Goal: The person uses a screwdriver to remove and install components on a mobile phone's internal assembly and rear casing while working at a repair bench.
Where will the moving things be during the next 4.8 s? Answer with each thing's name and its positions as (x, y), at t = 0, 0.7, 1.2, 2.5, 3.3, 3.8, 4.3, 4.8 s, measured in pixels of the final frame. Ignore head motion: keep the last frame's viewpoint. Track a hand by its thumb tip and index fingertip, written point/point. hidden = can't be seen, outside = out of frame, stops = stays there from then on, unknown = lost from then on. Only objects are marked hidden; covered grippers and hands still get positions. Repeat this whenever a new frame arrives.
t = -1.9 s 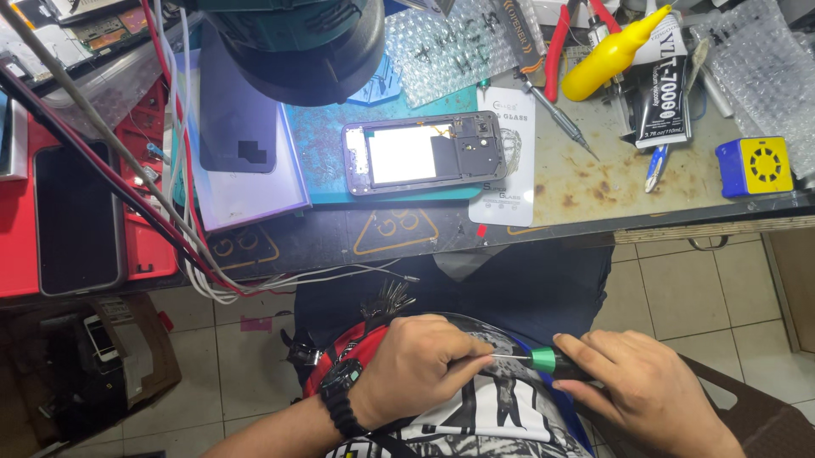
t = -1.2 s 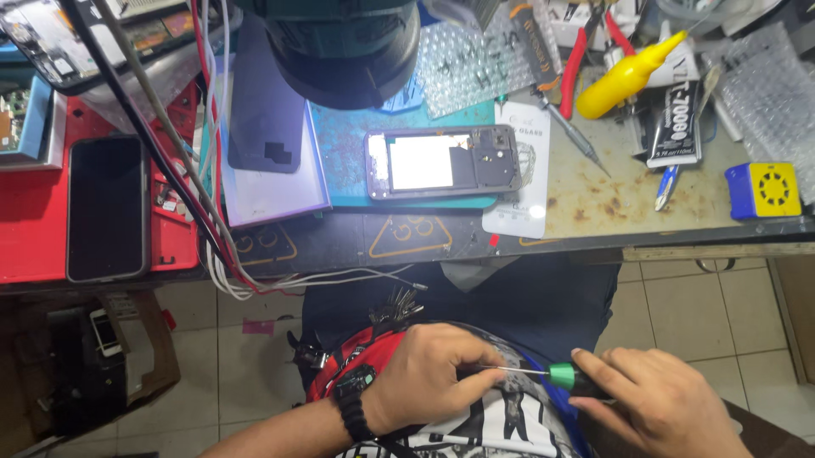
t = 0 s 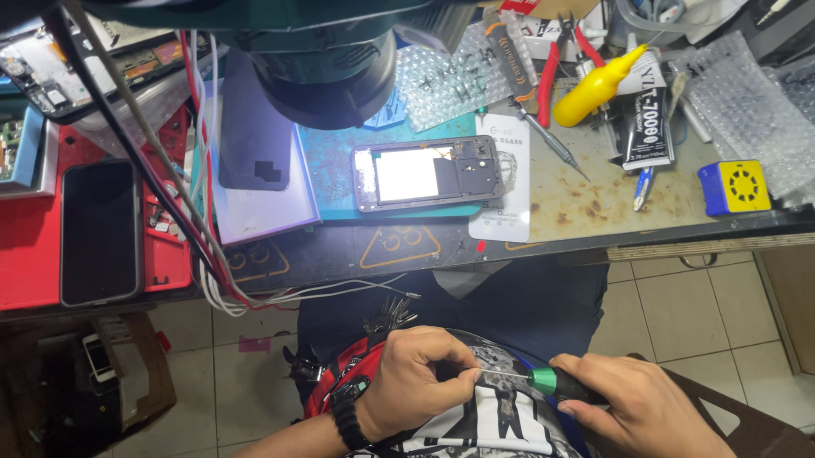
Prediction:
green and black screwdriver: (558, 383) (581, 399) outside (719, 90) stops
slim gray precision screwdriver: (553, 142) (553, 142) (553, 142) (551, 136) (476, 120) (466, 127) (470, 130) (486, 121)
opened phone with exposed battery: (425, 174) (425, 174) (425, 174) (417, 189) (412, 186) (413, 186) (454, 195) (460, 185)
left hand: (474, 373)/(473, 368) (487, 392)/(482, 387) (471, 359)/(440, 364) (442, 244)/(420, 182) (460, 234)/(436, 163) (465, 236)/(439, 163) (456, 167)/(448, 158) (454, 146)/(448, 148)
right hand: (566, 412)/(557, 359) (587, 419)/(571, 380) (793, 192)/outside (535, 148)/(619, 83) (457, 131)/(473, 87) (473, 107)/(481, 95) (486, 114)/(477, 82) (492, 120)/(515, 66)

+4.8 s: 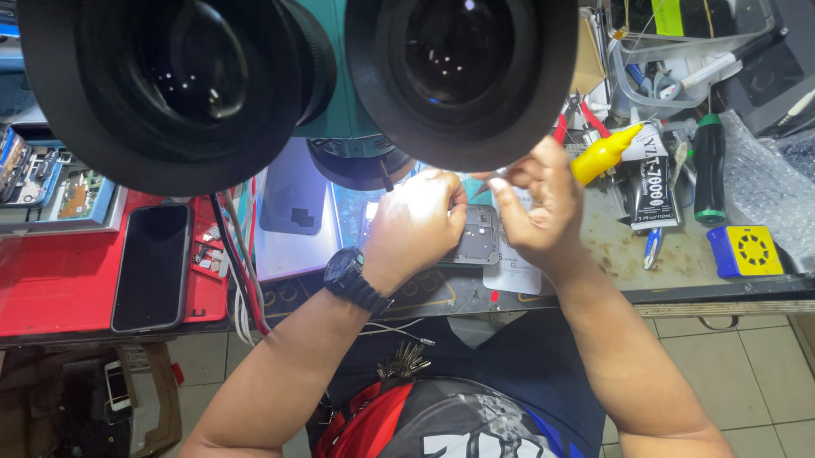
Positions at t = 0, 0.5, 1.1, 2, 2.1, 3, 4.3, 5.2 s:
slim gray precision screwdriver: (493, 179) (495, 180) (487, 183) (502, 176) (499, 175) (517, 173) (488, 180) (497, 176)
opened phone with exposed battery: (469, 234) (468, 234) (465, 233) (470, 235) (472, 235) (469, 240) (458, 230) (415, 227)
left hand: (463, 200)/(457, 202) (461, 190)/(449, 188) (464, 202)/(448, 194) (478, 203)/(467, 197) (480, 204)/(470, 197) (473, 194)/(463, 196) (456, 213)/(447, 205) (298, 233)/(307, 227)
right hand: (497, 181)/(516, 138) (498, 184)/(511, 140) (480, 192)/(500, 155) (504, 171)/(515, 136) (495, 181)/(510, 143) (509, 186)/(529, 135) (493, 169)/(502, 143) (504, 178)/(512, 142)

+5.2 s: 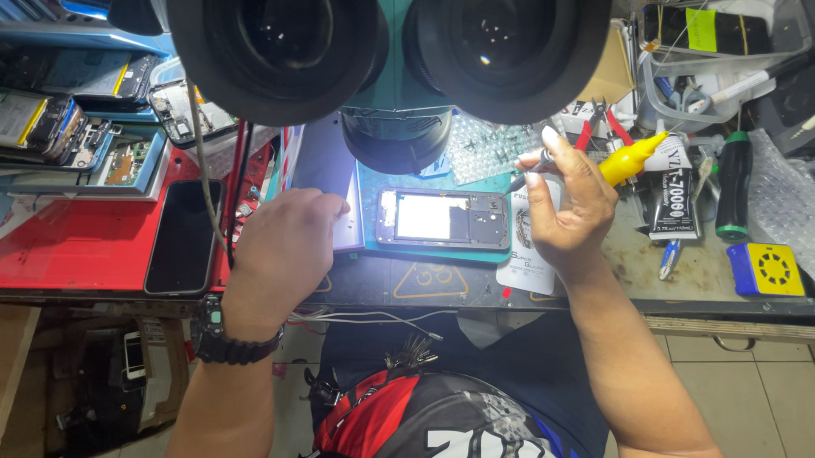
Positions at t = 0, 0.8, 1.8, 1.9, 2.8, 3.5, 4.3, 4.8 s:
slim gray precision screwdriver: (528, 174) (544, 170) (542, 181) (531, 193) (539, 185) (551, 180) (561, 203) (544, 203)
opened phone with exposed battery: (443, 219) (492, 232) (485, 230) (488, 229) (492, 232) (493, 231) (409, 207) (485, 225)
left hand: (328, 218)/(337, 213) (505, 198)/(500, 196) (499, 184)/(493, 185) (497, 183)/(493, 185) (504, 213)/(503, 207) (504, 212)/(503, 208) (508, 196)/(496, 193) (498, 178)/(490, 175)
right hand: (534, 178)/(546, 142) (528, 188)/(566, 127) (527, 195)/(552, 144) (512, 207)/(536, 167) (538, 188)/(546, 150) (537, 198)/(570, 138) (544, 215)/(586, 167) (532, 216)/(562, 166)

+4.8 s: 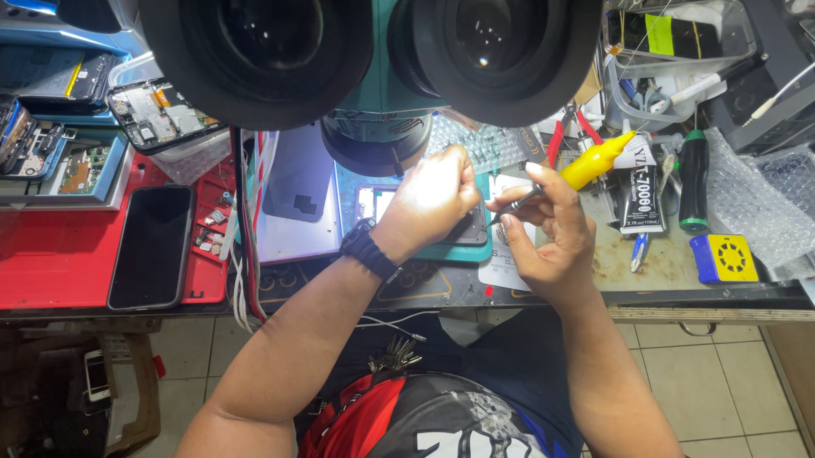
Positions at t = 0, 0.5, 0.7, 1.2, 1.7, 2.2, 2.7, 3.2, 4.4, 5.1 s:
slim gray precision screwdriver: (516, 204) (503, 205) (497, 210) (503, 208) (508, 204) (516, 205) (516, 204) (542, 225) (522, 212) (499, 193)
opened phone with exposed battery: (461, 228) (452, 226) (452, 224) (453, 225) (380, 203) (381, 202) (380, 201) (387, 206) (418, 209) (418, 209)
left hand: (471, 182)/(463, 178) (469, 184)/(461, 179) (467, 182)/(460, 179) (475, 189)/(478, 177) (470, 227)/(482, 218) (478, 223)/(478, 214) (480, 231)/(477, 222) (478, 229)/(478, 222) (311, 239)/(314, 236) (429, 245)/(426, 230)
right hand: (505, 217)/(530, 168) (487, 216)/(507, 176) (495, 219)/(499, 187) (504, 211)/(505, 179) (514, 201)/(522, 161) (499, 217)/(529, 166) (496, 223)/(534, 165) (521, 232)/(582, 193) (511, 221)/(554, 179) (475, 204)/(502, 161)

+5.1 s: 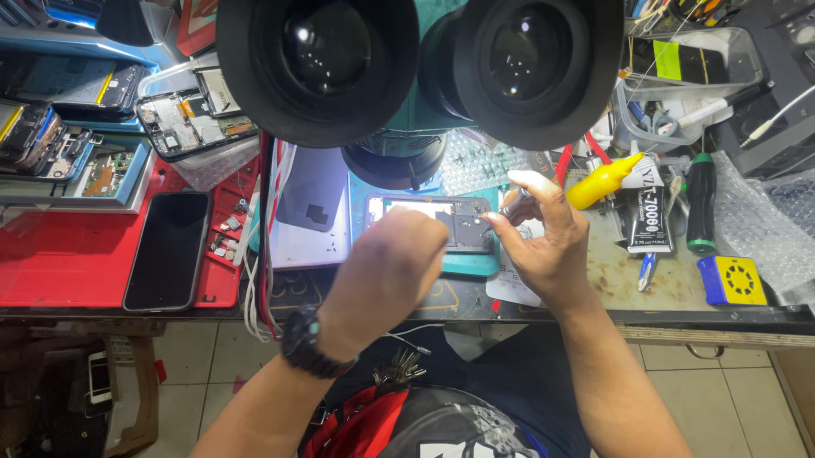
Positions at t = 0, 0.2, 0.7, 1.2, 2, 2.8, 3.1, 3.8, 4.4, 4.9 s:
slim gray precision screwdriver: (512, 206) (513, 207) (513, 211) (546, 238) hidden hidden (530, 272) (552, 223) (559, 220) (538, 225)
opened phone with exposed battery: (433, 219) (429, 218) (430, 221) (462, 238) (463, 266) (430, 237) (434, 238) (438, 229) (401, 226) (405, 225)
small bubble wrap pouch with writing: (484, 165) (484, 165) (484, 165) (484, 165) (501, 165) (481, 277) (488, 270) stops
left hand: (442, 254)/(439, 239) (471, 257)/(465, 241) (470, 261)/(463, 246) (486, 282)/(506, 268) (480, 311)/(498, 293) (456, 277)/(472, 260) (459, 287)/(476, 265) (476, 265)/(478, 232) (489, 240)/(488, 231) (490, 239)/(481, 229)
right hand: (487, 216)/(516, 175) (490, 221)/(508, 177) (504, 212)/(512, 179) (547, 239)/(559, 197) (533, 181)/(525, 170) (481, 286)/(487, 275) (495, 297)/(516, 244) (556, 219)/(568, 183) (538, 234)/(592, 194) (518, 243)/(566, 209)

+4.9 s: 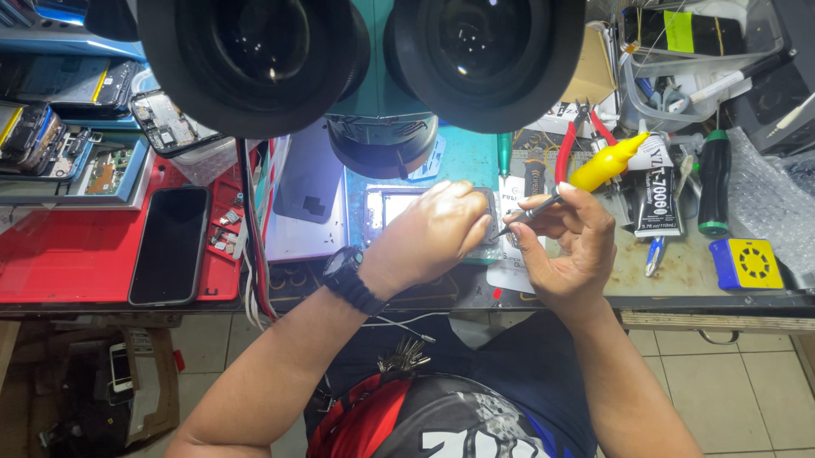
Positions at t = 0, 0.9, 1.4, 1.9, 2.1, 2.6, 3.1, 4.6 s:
slim gray precision screwdriver: (535, 210) (511, 211) (512, 215) (517, 216) (520, 220) (561, 215) (503, 213) (482, 214)
opened phone with exposed battery: (399, 212) (396, 210) (397, 210) (393, 208) (392, 207) (396, 208) (421, 214) (423, 204)
left hand: (485, 226)/(477, 215) (482, 234)/(478, 224) (483, 238)/(481, 230) (487, 233)/(484, 226) (486, 236)/(485, 230) (490, 226)/(487, 215) (318, 221)/(306, 221) (452, 245)/(448, 230)
right hand: (516, 229)/(563, 192) (502, 215)/(509, 171) (507, 220)/(510, 173) (516, 218)/(520, 177) (523, 220)/(525, 177) (571, 218)/(599, 178) (504, 216)/(516, 175) (477, 216)/(477, 172)

